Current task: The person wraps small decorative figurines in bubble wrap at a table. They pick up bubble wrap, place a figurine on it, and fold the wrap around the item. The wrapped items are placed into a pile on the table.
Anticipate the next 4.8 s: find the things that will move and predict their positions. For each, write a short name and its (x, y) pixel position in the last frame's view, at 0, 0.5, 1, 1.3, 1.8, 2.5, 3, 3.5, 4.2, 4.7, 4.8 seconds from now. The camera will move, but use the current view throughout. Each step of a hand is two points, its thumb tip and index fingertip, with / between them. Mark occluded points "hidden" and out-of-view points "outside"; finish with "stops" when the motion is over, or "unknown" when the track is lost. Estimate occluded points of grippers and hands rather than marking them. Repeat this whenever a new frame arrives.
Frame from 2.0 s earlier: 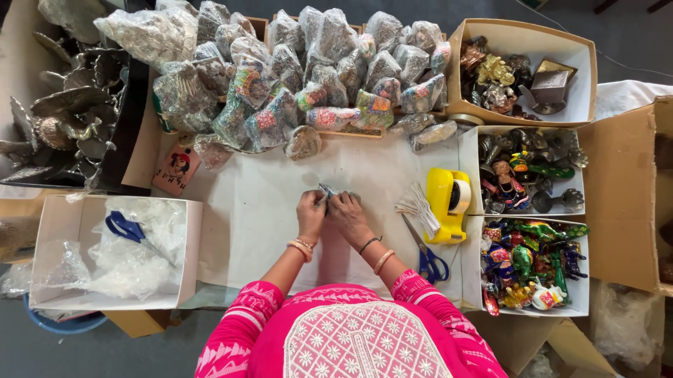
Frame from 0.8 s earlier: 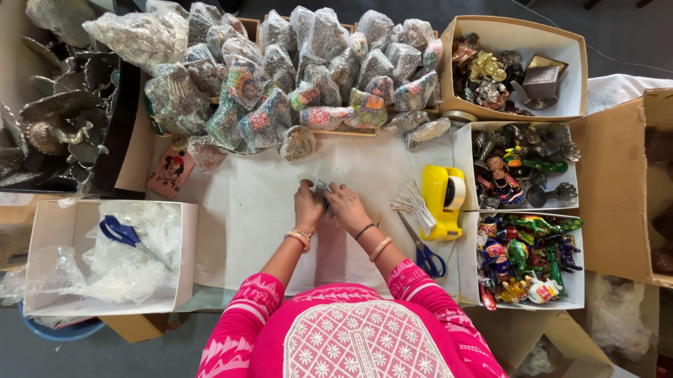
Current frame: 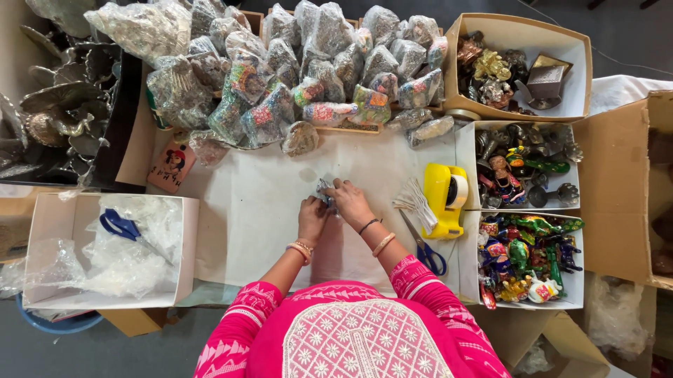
blue painted horse figurine: (326, 195) (332, 198) (333, 201) (335, 202) (335, 200) (342, 196) (338, 197) (348, 197) stops
small sheet of bubble wrap: (327, 196) (335, 201) (333, 203) (336, 203) (336, 203) (343, 198) (345, 200) (358, 202) stops
left hand: (331, 209)/(324, 206) (328, 206)/(319, 198) (322, 207)/(315, 191) (321, 207)/(318, 197) (312, 203)/(307, 196) (337, 210)/(333, 205) (334, 211)/(326, 195) (319, 205)/(316, 181) (327, 216)/(328, 174) stops
right hand: (335, 201)/(324, 191) (345, 207)/(344, 187) (344, 200)/(344, 193) (351, 187)/(352, 183) (344, 192)/(344, 185) (358, 191)/(355, 182) (356, 185)/(363, 181) (396, 218)/(398, 209) (382, 215)/(387, 210) (372, 180)/(376, 181) (376, 181)/(380, 181)

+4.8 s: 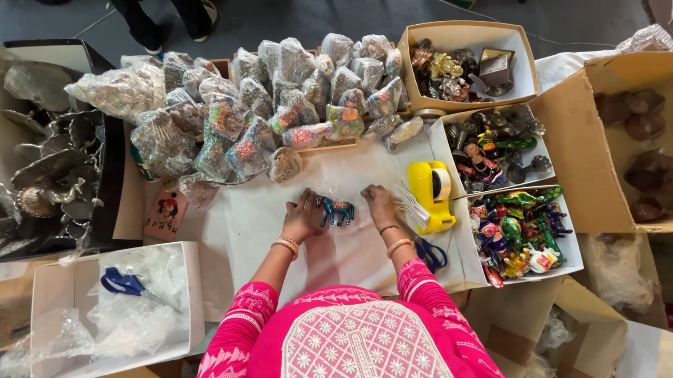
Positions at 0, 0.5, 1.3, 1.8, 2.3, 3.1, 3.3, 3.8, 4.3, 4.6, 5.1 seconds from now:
blue painted horse figurine: (336, 210) (336, 210) (374, 207) (541, 225) (537, 231) stops
small sheet of bubble wrap: (347, 211) (351, 213) (347, 210) (348, 206) (344, 208) (345, 209) (335, 215) stops
green painted elephant figurine: (511, 230) (511, 230) (511, 230) (511, 230) (517, 217) (466, 206) (358, 214) (331, 216) (332, 214) (320, 202) (325, 208)
bunch of white paper strips: (409, 205) (409, 205) (409, 205) (409, 205) (409, 205) (409, 205) (409, 205) (409, 205) (400, 208) (365, 200) (333, 197)
left hand: (321, 235)/(313, 192) (322, 238)/(315, 193) (318, 228)/(312, 192) (319, 231)/(310, 187) (316, 232)/(309, 187) (315, 232)/(312, 195) (313, 235)/(310, 198) (310, 224)/(307, 203) (332, 225)/(327, 202) (310, 198)/(317, 205) (314, 202)/(333, 207)
right hand: (361, 192)/(364, 191) (373, 205)/(375, 197) (378, 219)/(385, 205) (535, 232)/(551, 233) (513, 218)/(529, 216) (485, 206)/(459, 194) (365, 212)/(353, 205) (350, 208)/(351, 189) (399, 195)/(397, 191) (366, 197)/(363, 189) (339, 192)/(334, 181)

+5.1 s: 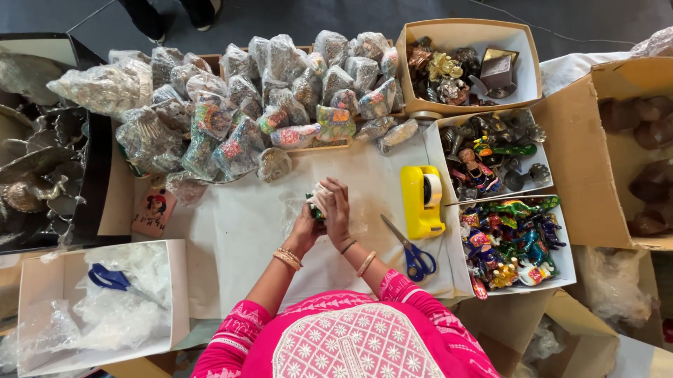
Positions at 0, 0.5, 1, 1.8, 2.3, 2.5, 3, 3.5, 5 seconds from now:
small sheet of bubble wrap: (324, 216) (324, 216) (317, 217) (312, 213) (325, 211) (331, 209) (334, 210) (341, 209) (322, 211)
green painted elephant figurine: (317, 207) (320, 219) (344, 212) (321, 211) (329, 209) (330, 207) (330, 208) (331, 210) (323, 210)
bunch of white paper strips: (322, 198) (385, 195) (391, 202) stops
left hand: (306, 201)/(324, 207) (308, 213)/(326, 221) (312, 229)/(305, 216) (299, 215)/(282, 199) (320, 207)/(314, 206) (325, 209)/(323, 205) (328, 211)/(329, 200) (329, 213)/(329, 203) (313, 213)/(304, 198)
right hand: (328, 193)/(323, 182) (370, 201)/(375, 191) (339, 222)/(347, 201) (329, 222)/(326, 199) (333, 219)/(329, 199) (332, 219)/(330, 199) (334, 216)/(330, 199) (353, 213)/(368, 196) (328, 216)/(323, 199)

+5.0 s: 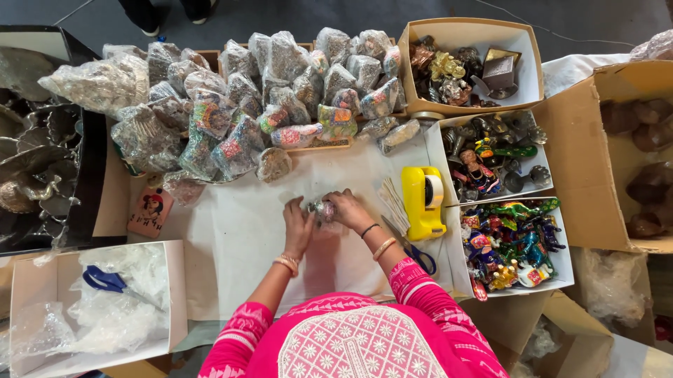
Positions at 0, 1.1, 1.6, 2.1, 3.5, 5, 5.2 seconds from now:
left hand: (313, 214)/(305, 198) (325, 200)/(317, 194) (320, 200)/(316, 194) (325, 206)/(317, 193) (323, 211)/(320, 197) (322, 220)/(330, 207) (326, 221)/(330, 207)
right hand: (328, 217)/(324, 199) (330, 211)/(330, 186) (330, 201)/(328, 194) (328, 202)/(322, 194) (332, 207)/(329, 200) (342, 236)/(330, 223) (341, 235)/(330, 224)

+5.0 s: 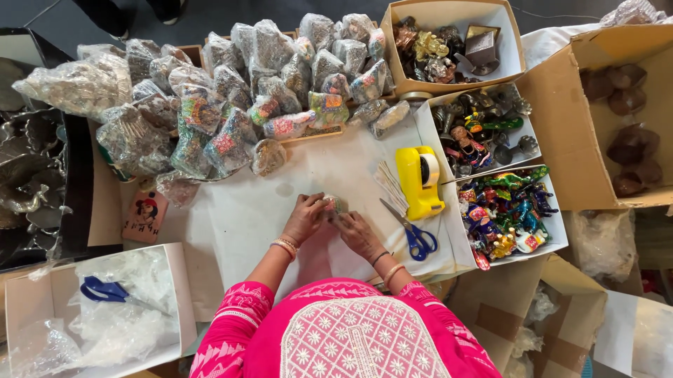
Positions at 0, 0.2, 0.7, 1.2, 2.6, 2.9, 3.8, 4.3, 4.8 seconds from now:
right hand: (343, 230)/(330, 218) (341, 229)/(330, 219) (334, 217)/(330, 210) (328, 205)/(328, 202) (335, 205)/(334, 200) (332, 206)/(336, 200) (330, 215)/(330, 209) (332, 214)/(333, 207) (331, 209)/(333, 201)

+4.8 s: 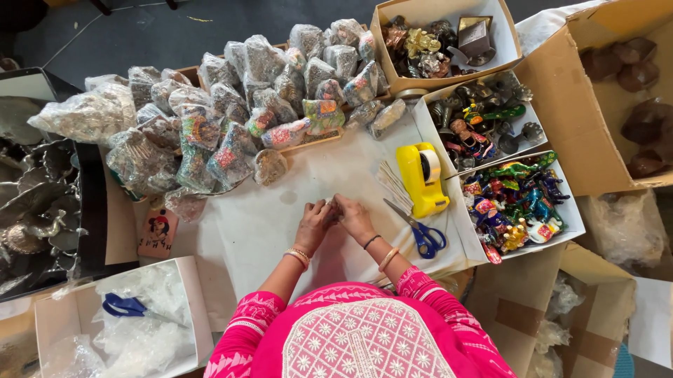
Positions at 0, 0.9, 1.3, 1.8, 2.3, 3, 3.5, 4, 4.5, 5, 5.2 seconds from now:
right hand: (335, 212)/(336, 204) (336, 211)/(338, 203) (357, 198)/(358, 195) (451, 189)/(449, 185) (436, 194)/(439, 192) (441, 203)/(447, 191) (438, 209)/(446, 206) (434, 212)/(444, 211) (435, 211)/(443, 210) (429, 221)/(438, 220) (422, 226)/(427, 225)

